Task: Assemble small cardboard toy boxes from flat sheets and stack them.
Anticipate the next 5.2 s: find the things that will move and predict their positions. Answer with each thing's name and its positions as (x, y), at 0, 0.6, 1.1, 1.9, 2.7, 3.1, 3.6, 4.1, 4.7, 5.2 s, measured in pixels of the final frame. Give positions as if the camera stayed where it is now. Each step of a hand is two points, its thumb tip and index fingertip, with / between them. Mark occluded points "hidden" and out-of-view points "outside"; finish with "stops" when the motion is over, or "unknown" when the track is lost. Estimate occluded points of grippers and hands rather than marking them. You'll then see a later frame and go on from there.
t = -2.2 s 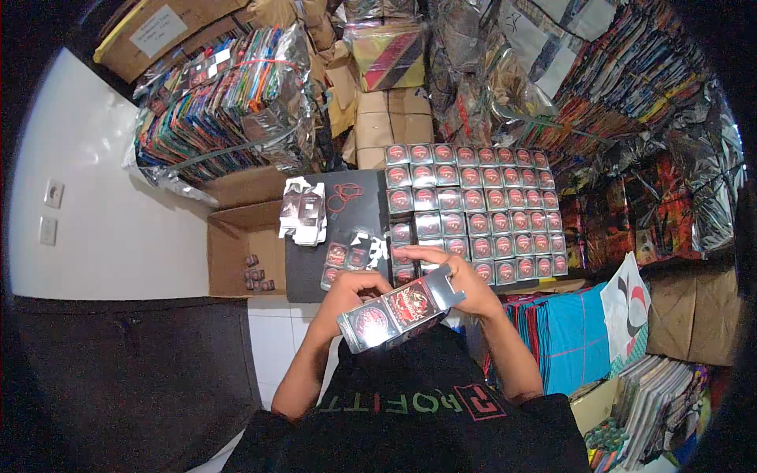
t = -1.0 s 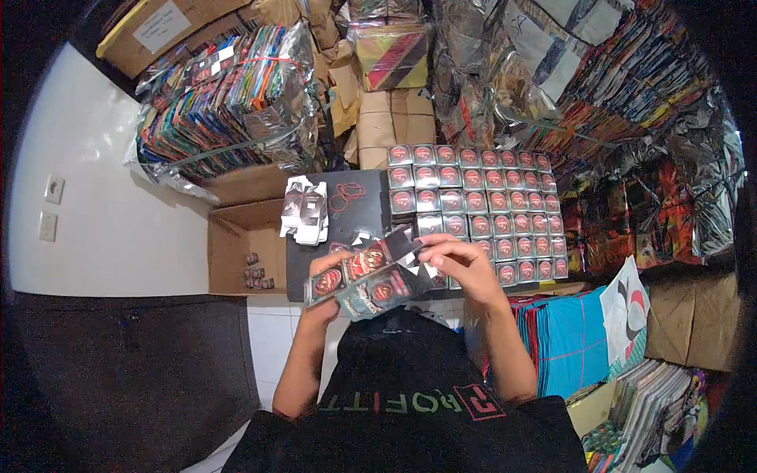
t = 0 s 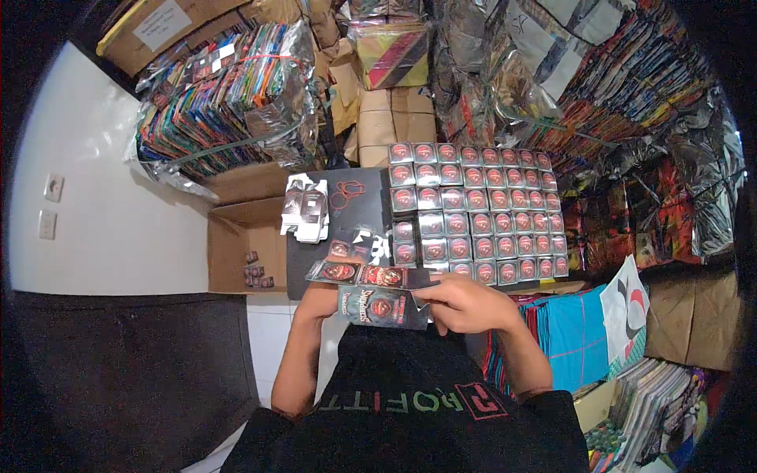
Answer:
black and red printed cardboard toy box: (378, 291) (383, 298) (383, 305) (387, 300) (391, 243) (393, 240) (409, 247) (412, 262) stops
left hand: (368, 285)/(368, 278) (361, 297)/(362, 277) (366, 298)/(367, 289) (362, 305)/(367, 281) (367, 248)/(373, 241) (390, 264)/(378, 237) (388, 262)/(371, 221) (403, 275)/(397, 241) (397, 278)/(393, 238) (394, 277)/(389, 237)
right hand: (436, 304)/(405, 298) (434, 313)/(409, 309) (432, 315)/(412, 311) (439, 319)/(423, 316) (393, 292)/(384, 268) (401, 265)/(395, 265) (421, 258)/(407, 260) (423, 262)/(402, 261) (413, 267)/(397, 265) (404, 269)/(393, 266)

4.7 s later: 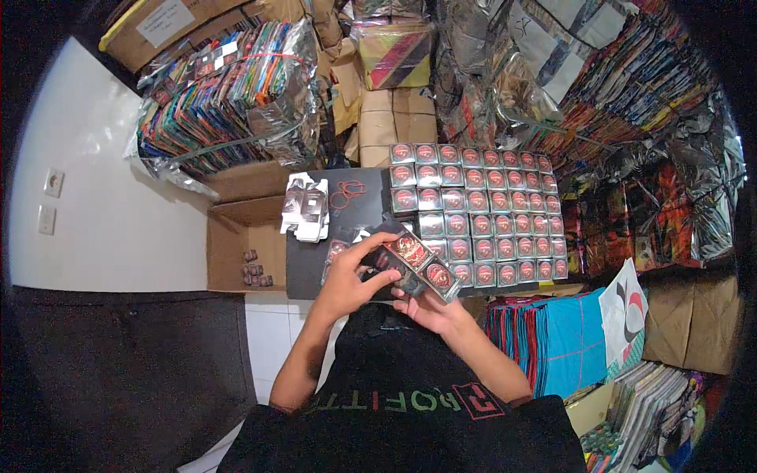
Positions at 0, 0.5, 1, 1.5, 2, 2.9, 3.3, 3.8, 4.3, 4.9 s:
black and red printed cardboard toy box: (409, 261) (409, 258) (317, 232) (330, 246) (349, 246) (371, 244) (378, 240) (372, 255) (365, 267) (376, 258)
left hand: (398, 278)/(394, 238) (395, 277)/(391, 237) (309, 244)/(292, 220) (316, 255)/(307, 231) (338, 261)/(328, 231) (370, 259)/(353, 229) (369, 257)/(359, 229) (353, 255)/(351, 236) (363, 267)/(344, 229) (353, 258)/(348, 234)
right hand: (414, 267)/(398, 265) (404, 270)/(393, 266) (390, 248)/(385, 248) (373, 234)/(367, 228) (380, 239)/(380, 231) (388, 256)/(377, 255) (387, 257)/(386, 254) (402, 258)/(408, 234) (395, 270)/(385, 251) (403, 248)/(424, 207)

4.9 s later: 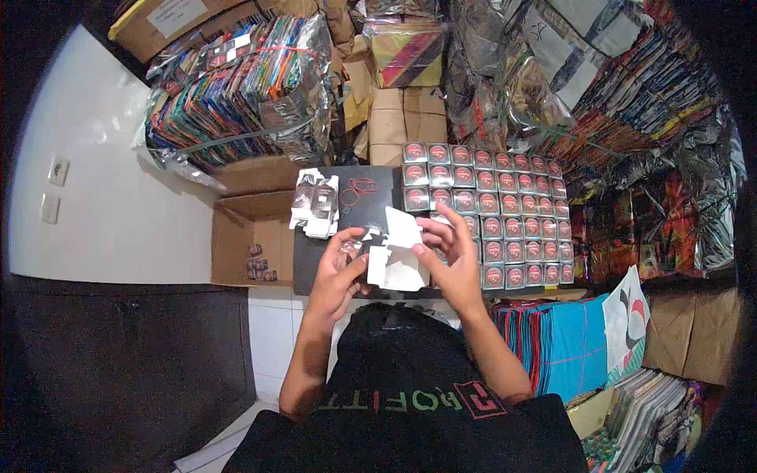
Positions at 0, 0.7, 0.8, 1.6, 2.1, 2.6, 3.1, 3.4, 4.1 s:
black and red printed cardboard toy box: (389, 257) (396, 256) (402, 265) (407, 296) (407, 300) (403, 296) (401, 296) (403, 287) (403, 274)
left hand: (366, 256)/(361, 231) (362, 261)/(358, 236) (370, 277)/(360, 235) (397, 321)/(400, 272) (403, 323)/(388, 264) (398, 322)/(400, 270) (386, 311)/(402, 271) (386, 301)/(396, 259) (385, 294)/(379, 233)
right hand: (417, 248)/(438, 207) (422, 239)/(438, 212) (422, 240)/(438, 214) (413, 280)/(418, 264) (415, 279)/(418, 271) (422, 280)/(425, 272) (421, 285)/(423, 272) (423, 285)/(420, 265) (426, 267)/(421, 248)

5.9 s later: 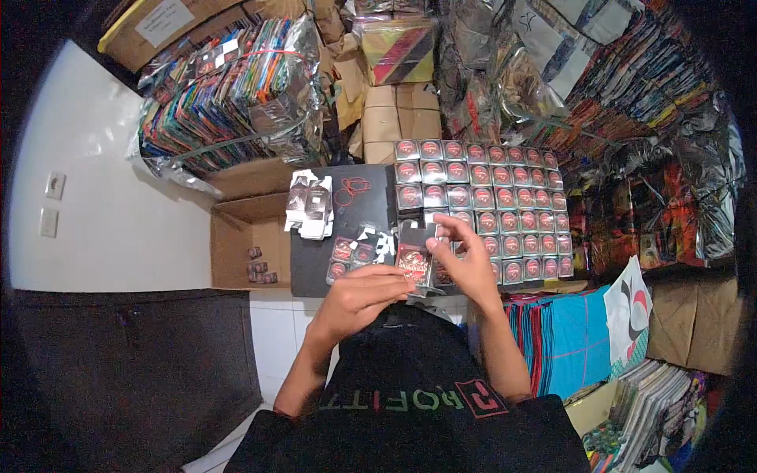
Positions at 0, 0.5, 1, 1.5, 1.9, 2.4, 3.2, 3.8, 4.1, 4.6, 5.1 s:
black and red printed cardboard toy box: (412, 260) (398, 262) (395, 262) (396, 261) (394, 264) (400, 278) (399, 277) (398, 275) (392, 244) (393, 256) (387, 261)
left hand: (401, 299)/(409, 285) (403, 291)/(371, 223) (400, 287)/(391, 250) (394, 285)/(385, 250) (391, 289)/(380, 245) (390, 295)/(385, 244) (391, 298)/(392, 245) (381, 273)/(384, 254) (369, 267)/(370, 233) (366, 259)/(393, 249) (357, 278)/(390, 261)
right hand: (433, 243)/(438, 220) (426, 258)/(425, 248) (424, 277)/(415, 264) (423, 280)/(416, 264) (426, 269)/(423, 256) (428, 252)/(426, 235) (425, 254)/(422, 240) (421, 268)/(414, 249) (432, 243)/(445, 216) (427, 260)/(425, 248) (417, 276)/(410, 268)

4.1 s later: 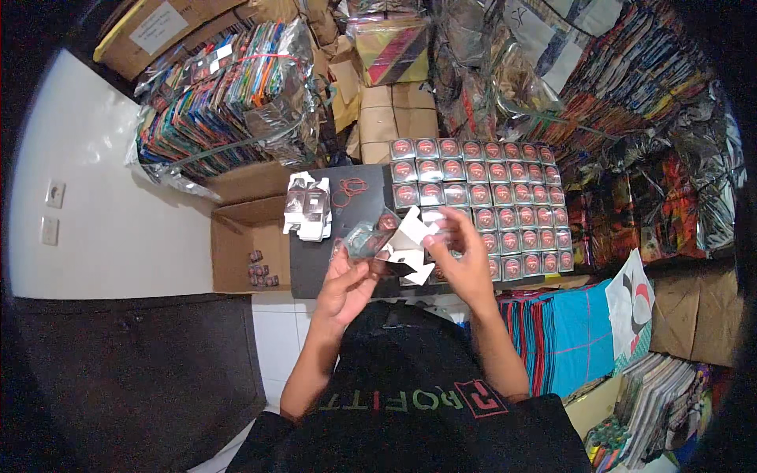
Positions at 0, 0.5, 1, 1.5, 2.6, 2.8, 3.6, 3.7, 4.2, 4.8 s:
black and red printed cardboard toy box: (388, 244) (389, 255) (383, 260) (378, 260) (367, 254) (367, 251) (373, 264) (377, 265) (376, 268) (360, 260)
left hand: (366, 266)/(366, 233) (362, 259)/(389, 248) (354, 278)/(387, 260) (386, 287)/(381, 240) (376, 281)/(374, 240) (377, 278)/(374, 237) (381, 293)/(384, 250) (383, 296)/(387, 252) (381, 298)/(386, 255) (370, 287)/(372, 246)
right hand: (429, 241)/(441, 213) (423, 258)/(421, 246) (414, 274)/(406, 266) (420, 260)/(430, 243) (405, 270)/(405, 250) (410, 264)/(408, 247) (411, 277)/(417, 253) (411, 279)/(419, 256) (411, 281)/(417, 260) (404, 296)/(401, 282)

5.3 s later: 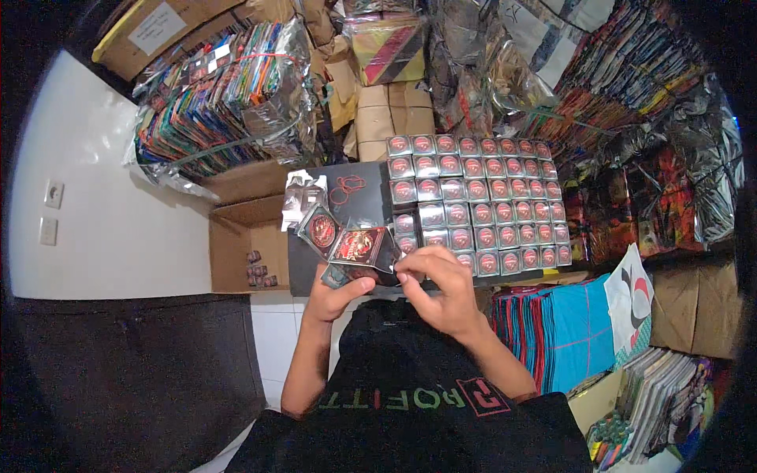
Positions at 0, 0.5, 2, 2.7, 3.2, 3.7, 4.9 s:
left hand: (368, 284)/(368, 250) (365, 284)/(364, 246) (376, 289)/(372, 246) (374, 287)/(367, 249) (368, 283)/(367, 238) (359, 279)/(367, 237) (352, 272)/(365, 234)
right hand: (403, 280)/(405, 268) (395, 289)/(394, 276) (396, 279)/(406, 240) (396, 278)/(404, 266) (399, 284)/(407, 258) (411, 269)/(416, 246) (401, 278)/(400, 258)

